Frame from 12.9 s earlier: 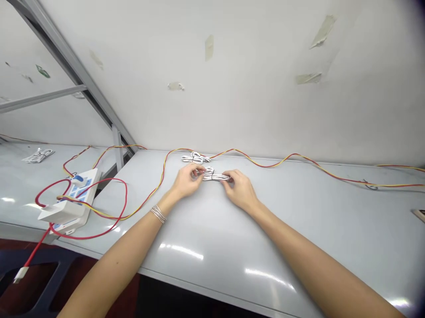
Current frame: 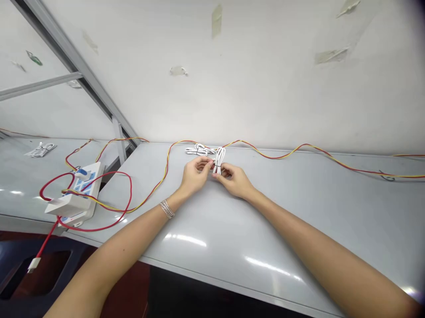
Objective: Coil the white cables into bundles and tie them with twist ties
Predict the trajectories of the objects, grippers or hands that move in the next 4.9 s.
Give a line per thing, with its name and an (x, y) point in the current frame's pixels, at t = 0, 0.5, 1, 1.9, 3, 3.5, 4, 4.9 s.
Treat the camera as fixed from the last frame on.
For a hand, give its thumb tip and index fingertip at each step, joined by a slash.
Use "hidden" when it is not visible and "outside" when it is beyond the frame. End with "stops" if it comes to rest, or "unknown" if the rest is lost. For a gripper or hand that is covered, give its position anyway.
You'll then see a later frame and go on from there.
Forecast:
white cable bundle: (218, 161) (221, 165) (215, 166) (215, 164) (213, 169) (217, 166) (219, 162) (200, 160)
left hand: (213, 162)/(213, 163) (214, 164)/(214, 165) (211, 162)/(211, 163) (214, 161)/(211, 163) (215, 162)/(213, 165) (201, 151)/(201, 155) (212, 165)/(211, 165) (198, 154)/(206, 155)
right hand: (213, 175)/(212, 173) (217, 170)/(213, 168) (216, 171)/(219, 149) (218, 169)/(221, 150) (219, 171)/(215, 168) (227, 172)/(222, 169) (228, 165)/(227, 164) (216, 172)/(216, 168)

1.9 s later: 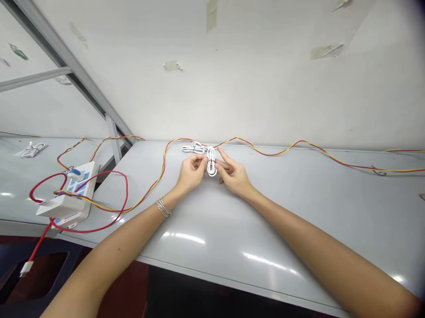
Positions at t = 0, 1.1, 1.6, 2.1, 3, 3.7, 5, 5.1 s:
white cable bundle: (212, 162) (211, 167) (214, 163) (216, 160) (196, 158) (202, 158) stops
black twist tie: (211, 160) hidden hidden (211, 169) (210, 167) (214, 167) stops
left hand: (211, 158)/(208, 161) (212, 159)/(210, 163) (198, 149)/(198, 153) (209, 163)/(208, 163) (195, 152)/(203, 153) (212, 165)/(208, 165) (213, 169)/(210, 168) (209, 167)/(209, 166)
right hand: (216, 167)/(218, 148) (216, 169)/(212, 166) (224, 169)/(220, 166) (226, 163)/(224, 162) (213, 170)/(214, 166) (220, 165)/(219, 167) (216, 168)/(216, 169) (214, 171)/(213, 172)

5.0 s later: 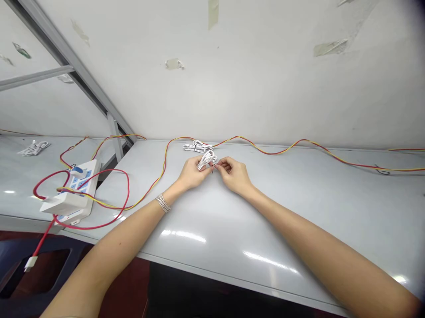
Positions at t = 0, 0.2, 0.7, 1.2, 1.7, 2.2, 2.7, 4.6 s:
white cable bundle: (207, 159) (205, 158) (206, 158) (212, 162) (213, 162) (209, 161) (211, 165) (213, 168)
black twist tie: (214, 168) (213, 168) (219, 153) (214, 163) (213, 162) (210, 162) hidden hidden
left hand: (214, 167)/(211, 167) (210, 165)/(210, 164) (215, 166)/(215, 165) (220, 169)/(217, 172) (212, 157)/(215, 164) (211, 160)/(213, 162) (211, 163)/(211, 167) (215, 164)/(216, 158)
right hand: (216, 166)/(217, 167) (215, 169)/(214, 170) (223, 156)/(226, 157) (217, 165)/(219, 167) (215, 166)/(218, 167) (220, 166)/(215, 167) (217, 169)/(214, 167) (218, 164)/(220, 173)

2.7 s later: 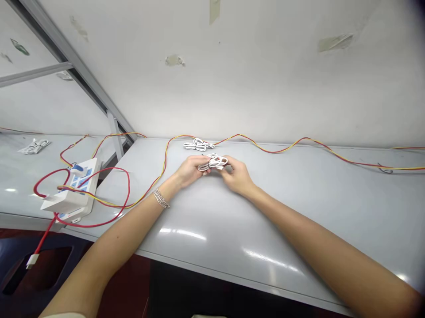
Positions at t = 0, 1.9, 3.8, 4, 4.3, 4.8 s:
white cable bundle: (213, 163) (215, 167) (196, 150) stops
left hand: (212, 161)/(212, 165) (217, 163)/(217, 157) (197, 149)/(191, 146) (200, 157)/(188, 142) (200, 163)/(199, 146) (211, 160)/(213, 161)
right hand: (218, 167)/(215, 166) (219, 162)/(221, 171) (218, 164)/(218, 158) (219, 165)/(218, 158) (218, 166)/(217, 159) (215, 165)/(219, 154)

